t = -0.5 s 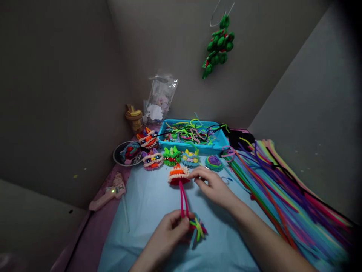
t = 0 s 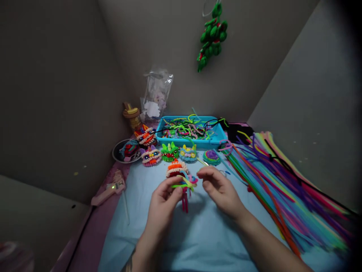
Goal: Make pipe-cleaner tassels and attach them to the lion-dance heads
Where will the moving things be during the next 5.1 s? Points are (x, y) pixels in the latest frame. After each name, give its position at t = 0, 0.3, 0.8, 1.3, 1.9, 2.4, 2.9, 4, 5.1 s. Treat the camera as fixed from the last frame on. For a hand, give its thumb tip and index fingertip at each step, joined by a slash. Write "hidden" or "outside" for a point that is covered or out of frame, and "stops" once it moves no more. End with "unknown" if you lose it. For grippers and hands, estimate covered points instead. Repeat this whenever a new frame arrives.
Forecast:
multicoloured pipe-cleaner tassel: (187, 182) (191, 177) (195, 170) (188, 148) (179, 149) (184, 152) (191, 157) (201, 158) (204, 156)
left hand: (182, 189)/(180, 181) (188, 182)/(185, 178) (202, 176)/(186, 161) (190, 151)/(175, 142) (183, 155)/(166, 145) (187, 157)/(172, 145) (195, 164)/(184, 153) (194, 171)/(183, 150) (185, 167)/(172, 144)
right hand: (202, 181)/(198, 175) (199, 182)/(197, 175) (206, 180)/(207, 172) (218, 180)/(207, 177) (202, 187)/(198, 188) (204, 164)/(200, 160) (197, 165)/(191, 164) (203, 166)/(204, 159) (207, 161)/(206, 156)

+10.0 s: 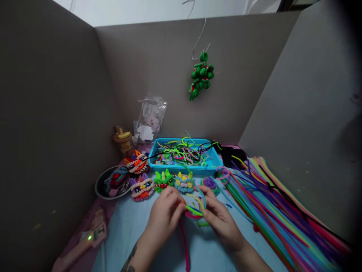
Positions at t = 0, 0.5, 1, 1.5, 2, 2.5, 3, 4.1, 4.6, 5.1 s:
multicoloured pipe-cleaner tassel: (194, 205) (195, 195) (191, 197) (170, 184) (169, 183) (170, 183) (177, 189) (185, 194) (186, 195) (187, 197)
short bent lime-green pipe cleaner: (202, 224) (202, 224) (202, 224) (202, 224) (202, 224) (203, 222) (215, 204) hidden hidden hidden
left hand: (183, 203)/(183, 209) (191, 207)/(185, 185) (194, 208)/(187, 186) (173, 190)/(161, 176) (171, 188)/(160, 177) (173, 189)/(162, 178) (179, 192)/(172, 182) (183, 197)/(182, 191) (184, 196)/(182, 192) (185, 197)/(182, 193)
right hand: (202, 209)/(193, 208) (202, 199)/(196, 200) (202, 202)/(201, 202) (246, 229)/(243, 233) (204, 236)/(198, 228) (201, 225)/(199, 221) (208, 207)/(204, 204) (196, 207)/(192, 210) (197, 208)/(192, 212) (196, 209)/(192, 213)

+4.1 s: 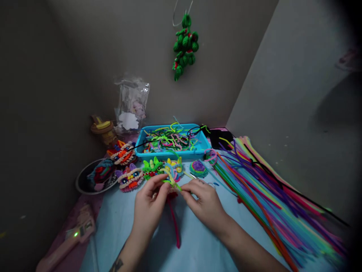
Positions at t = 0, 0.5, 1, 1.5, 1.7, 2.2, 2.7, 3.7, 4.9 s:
orange and peach lion-dance head with pink stems: (171, 193) (171, 193) (171, 193) (171, 193) (171, 193) (171, 193) (171, 193) (171, 193) (165, 207)
multicoloured pipe-cleaner tassel: (171, 180) (172, 181) (174, 183) (175, 184) (174, 183) (174, 183) (173, 183) (147, 183) (160, 262)
left hand: (169, 184)/(168, 177) (170, 183)/(168, 179) (171, 183)/(169, 180) (174, 185)/(171, 182) (175, 185)/(173, 182) (173, 184)/(160, 168) (175, 186)/(163, 171) (134, 193)/(131, 182) (162, 270)/(159, 241)
right hand: (183, 191)/(179, 194) (184, 192)/(179, 197) (183, 193)/(179, 197) (183, 192)/(179, 195) (183, 192)/(181, 195) (181, 196)/(177, 197) (184, 193)/(179, 195) (188, 229)/(183, 231) (167, 228)/(172, 223)

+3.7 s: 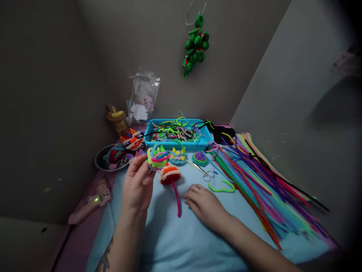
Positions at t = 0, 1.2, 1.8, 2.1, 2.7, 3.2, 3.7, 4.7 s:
multicoloured pipe-cleaner tassel: (158, 157) (164, 221) (166, 213) (168, 212) (172, 210) (173, 209) (176, 214) (173, 208)
left hand: (149, 162)/(145, 156) (165, 225)/(163, 207) (169, 216)/(164, 201) (171, 212)/(166, 198) (174, 209)/(168, 197) (175, 208)/(170, 198) (178, 208)/(179, 205) (176, 210)/(171, 203)
right hand: (187, 202)/(183, 203) (170, 198)/(174, 196) (168, 197)/(173, 193) (168, 198)/(173, 193) (181, 217)/(176, 217) (180, 216)/(176, 214) (180, 206)/(179, 211) (170, 194)/(177, 186)

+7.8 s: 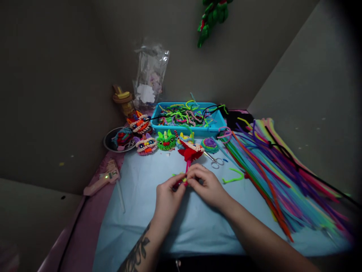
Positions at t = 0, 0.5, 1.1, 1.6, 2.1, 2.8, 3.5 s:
multicoloured pipe-cleaner tassel: (183, 182) (184, 181) (185, 182) (189, 185) (191, 187) (192, 185) (192, 183)
left hand: (185, 184)/(186, 176) (187, 182)/(186, 178) (188, 183)/(186, 178) (185, 182)/(187, 180) (187, 177)/(189, 181) (193, 178)/(193, 176) (191, 181)/(196, 177)
right hand: (189, 178)/(189, 184) (190, 180)/(188, 178) (190, 178)/(185, 177) (193, 178)/(191, 183) (193, 178)/(193, 185) (195, 178)/(193, 182) (196, 179)/(197, 184)

